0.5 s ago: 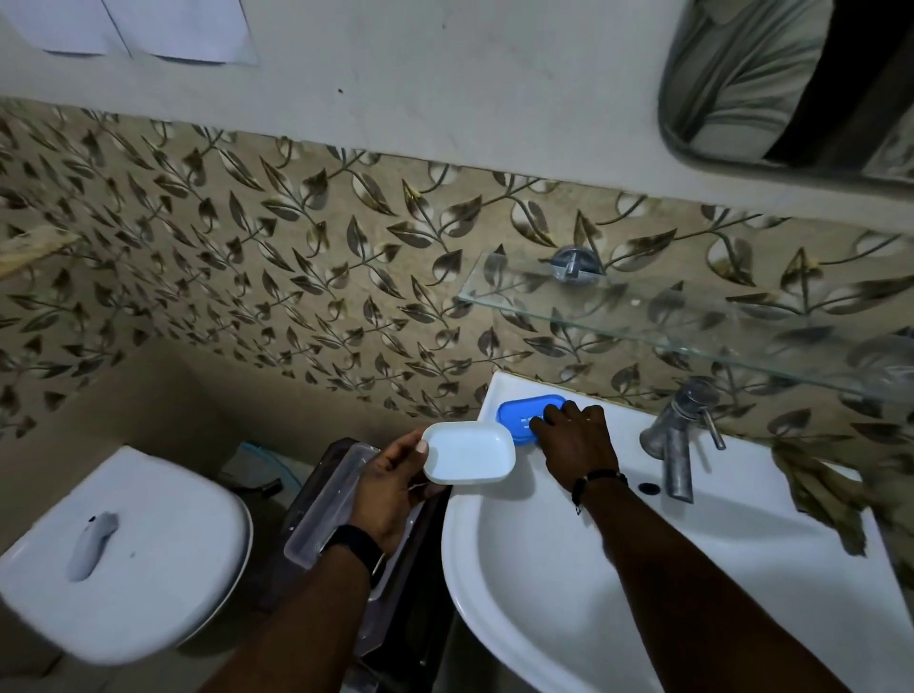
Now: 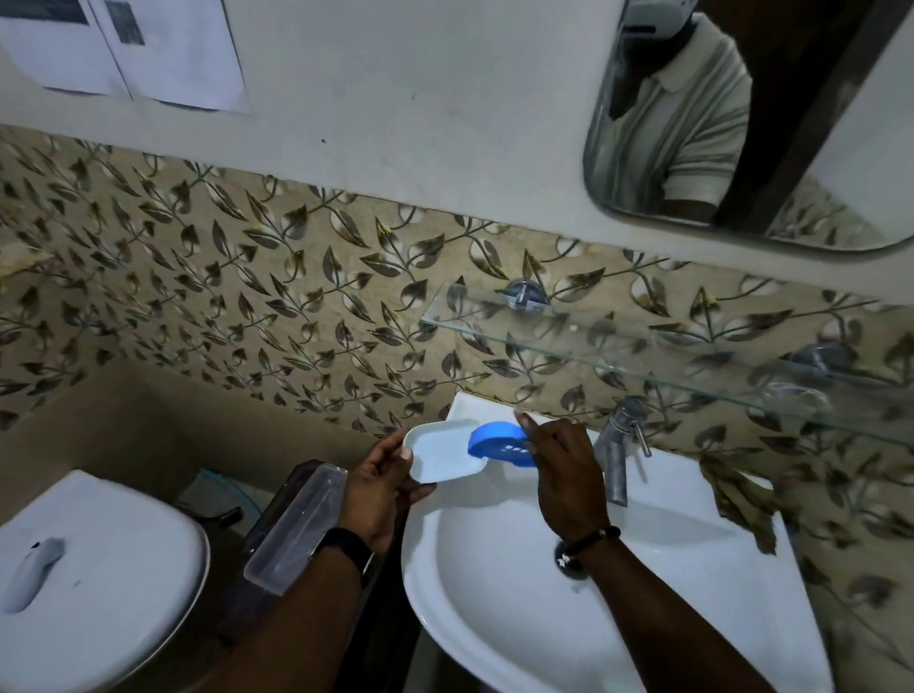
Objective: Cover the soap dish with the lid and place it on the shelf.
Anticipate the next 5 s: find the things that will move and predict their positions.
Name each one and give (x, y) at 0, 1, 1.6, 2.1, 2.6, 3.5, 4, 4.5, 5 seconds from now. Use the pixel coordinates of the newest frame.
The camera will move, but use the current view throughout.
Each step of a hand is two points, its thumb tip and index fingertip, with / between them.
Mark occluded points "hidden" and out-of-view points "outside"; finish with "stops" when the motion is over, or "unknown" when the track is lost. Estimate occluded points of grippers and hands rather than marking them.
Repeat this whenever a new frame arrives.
white soap dish lid with yellow pattern: (444, 450) (513, 477) (565, 439) (556, 428) (553, 417) (557, 411) (582, 403) (691, 327) (670, 328)
blue soap dish base: (503, 443) (564, 489) (567, 478) (553, 452) (544, 446) (552, 441) (577, 436) (681, 362) (663, 359)
left hand: (413, 452)/(413, 436) (521, 478)/(525, 448) (546, 475)/(529, 425) (538, 437)/(534, 418) (537, 431)/(520, 395) (546, 429)/(525, 387) (566, 422)/(534, 366) (681, 360)/(667, 299) (661, 352)/(641, 308)
right hand: (544, 447)/(523, 412) (594, 464)/(585, 444) (611, 472)/(599, 430) (579, 473)/(593, 421) (589, 449)/(595, 414) (586, 448)/(593, 403) (616, 454)/(629, 387) (708, 368)/(733, 319) (687, 364)/(703, 320)

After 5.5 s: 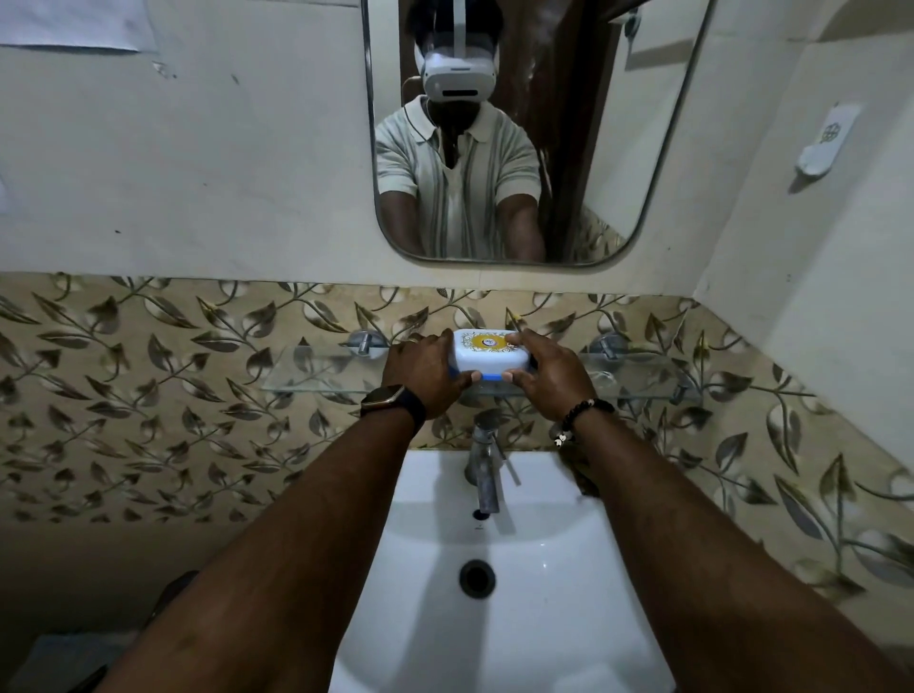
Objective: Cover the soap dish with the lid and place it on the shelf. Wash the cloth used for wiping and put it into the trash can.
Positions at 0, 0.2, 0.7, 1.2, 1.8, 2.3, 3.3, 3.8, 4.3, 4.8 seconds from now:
olive-brown wiping cloth: (584, 480) (584, 480) (584, 480) (593, 476) (602, 472) (599, 478) (621, 470) (373, 440) (145, 521) (171, 603)
left hand: (482, 371)/(460, 338) (486, 373)/(453, 323) (625, 421)/(630, 376) (628, 509)/(632, 469) (572, 479)/(592, 450) (591, 479)/(589, 462) (602, 445)/(596, 466) (354, 437)/(347, 432) (112, 555)/(97, 541) (153, 631)/(143, 629)
right hand: (506, 376)/(510, 338) (516, 368)/(525, 322) (639, 403)/(653, 364) (634, 499)/(658, 461) (619, 503)/(620, 471) (616, 508)/(606, 473) (638, 446)/(646, 448) (383, 402)/(395, 397) (139, 474)/(162, 472) (182, 565)/(195, 555)

